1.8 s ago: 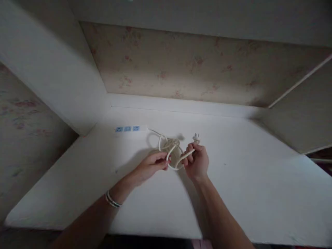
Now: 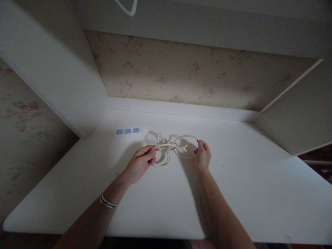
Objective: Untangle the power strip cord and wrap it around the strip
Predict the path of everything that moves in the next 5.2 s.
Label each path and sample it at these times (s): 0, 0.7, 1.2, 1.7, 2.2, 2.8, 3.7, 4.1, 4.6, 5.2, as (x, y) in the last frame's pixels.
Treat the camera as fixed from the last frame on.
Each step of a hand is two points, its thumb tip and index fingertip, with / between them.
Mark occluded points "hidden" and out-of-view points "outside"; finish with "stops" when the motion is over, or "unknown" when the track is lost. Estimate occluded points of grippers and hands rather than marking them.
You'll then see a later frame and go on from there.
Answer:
white power strip with cord: (163, 146) (162, 143) (162, 143) (161, 143) (161, 145) (158, 146) (161, 151) (164, 153) (163, 157) (161, 155)
left hand: (156, 150)/(159, 151) (156, 150)/(160, 150) (165, 159)/(170, 159) (159, 156)/(159, 148) (152, 164)/(157, 150) (154, 156)/(157, 149) (159, 157)/(157, 150) (161, 164)/(167, 154) (163, 159)/(163, 157) (156, 152)/(159, 150)
right hand: (201, 140)/(199, 141) (185, 147)/(184, 148) (172, 151)/(167, 149) (190, 146)/(184, 147) (209, 140)/(204, 143) (187, 142)/(193, 143) (190, 143)/(195, 143) (187, 145)/(193, 144) (188, 141)/(193, 143) (179, 149)/(182, 148)

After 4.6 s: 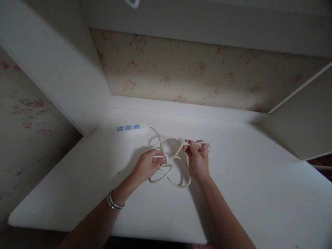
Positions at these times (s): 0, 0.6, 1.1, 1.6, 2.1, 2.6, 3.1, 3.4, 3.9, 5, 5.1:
white power strip with cord: (165, 158) (163, 156) (161, 150) (161, 147) (161, 147) (160, 147) (162, 145) (162, 143) (162, 145) (164, 148) (164, 148)
left hand: (165, 160)/(165, 157) (159, 152)/(161, 150) (155, 147)/(157, 144) (158, 151)/(153, 137) (156, 149)/(152, 142) (152, 146)/(150, 140) (155, 148)/(155, 143) (162, 155)/(163, 147) (163, 160)/(164, 145) (161, 164)/(161, 142) (157, 162)/(162, 143)
right hand: (192, 142)/(197, 144) (182, 150)/(186, 149) (175, 157)/(175, 158) (176, 156)/(174, 157) (180, 160)/(176, 149) (177, 152)/(182, 150) (177, 152)/(178, 148) (171, 159)/(167, 152) (171, 160)/(165, 159) (212, 142)/(211, 147) (207, 142)/(207, 147)

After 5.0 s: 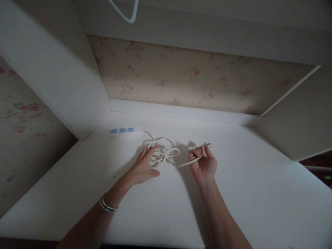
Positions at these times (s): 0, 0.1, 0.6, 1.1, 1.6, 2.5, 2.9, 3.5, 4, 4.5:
white power strip with cord: (160, 151) (160, 151) (157, 146) (162, 148) (170, 153) (168, 155) (174, 161) (169, 170) (166, 160) (161, 154)
left hand: (157, 168)/(158, 146) (153, 166)/(158, 147) (150, 150)/(149, 144) (154, 154)/(153, 146) (154, 162)/(154, 160) (159, 157)/(160, 158) (164, 159)/(166, 159) (173, 175)/(173, 161) (163, 158)/(163, 159) (155, 152)/(156, 152)
right hand: (206, 144)/(206, 150) (202, 145)/(203, 149) (181, 148)/(182, 141) (175, 173)/(171, 174) (218, 151)/(221, 146) (207, 144)/(207, 142) (210, 142)/(209, 143) (198, 152)/(190, 144) (209, 143)/(204, 142) (196, 145)/(194, 144)

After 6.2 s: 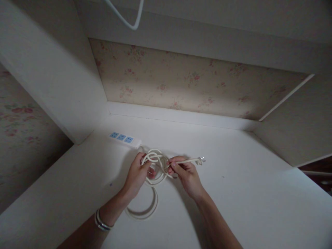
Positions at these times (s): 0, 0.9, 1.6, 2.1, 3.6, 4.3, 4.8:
left hand: (154, 159)/(151, 158) (162, 171)/(167, 165) (165, 174)/(170, 162) (168, 177)/(167, 179) (162, 170)/(160, 171) (157, 162)/(157, 161) (159, 162)/(157, 159)
right hand: (172, 163)/(170, 162) (167, 163)/(163, 161) (163, 167)/(159, 168) (187, 150)/(187, 147) (196, 150)/(197, 142) (175, 158)/(175, 150) (165, 167)/(163, 160)

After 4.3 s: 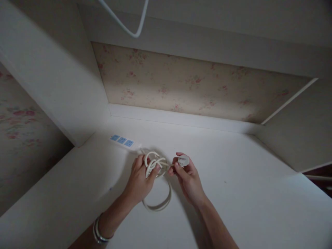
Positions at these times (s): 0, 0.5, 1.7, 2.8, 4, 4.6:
left hand: (158, 167)/(158, 165) (160, 167)/(158, 163) (159, 169)/(156, 173) (164, 177)/(166, 168) (145, 166)/(145, 163) (146, 160)/(144, 161)
right hand: (176, 164)/(176, 156) (166, 172)/(164, 165) (168, 169)/(163, 160) (164, 177)/(164, 158) (168, 170)/(166, 158) (194, 160)/(192, 161)

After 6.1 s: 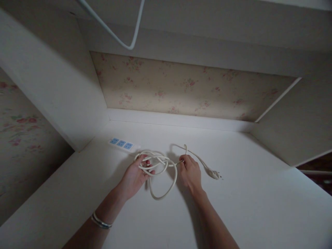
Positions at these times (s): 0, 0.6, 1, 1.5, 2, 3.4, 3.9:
white power strip with cord: (157, 163) (160, 163) (163, 162) (164, 155) (158, 151) (153, 156) (148, 159)
left hand: (145, 156)/(147, 157) (148, 160)/(142, 159) (159, 175)/(157, 174) (153, 173)/(158, 175) (142, 166)/(148, 162) (160, 174)/(155, 175) (159, 173)/(164, 167)
right hand: (184, 162)/(179, 162) (186, 161)/(182, 159) (179, 161)/(178, 153) (187, 156)/(190, 152) (171, 160)/(175, 159) (166, 163)/(164, 162) (163, 164)/(160, 166)

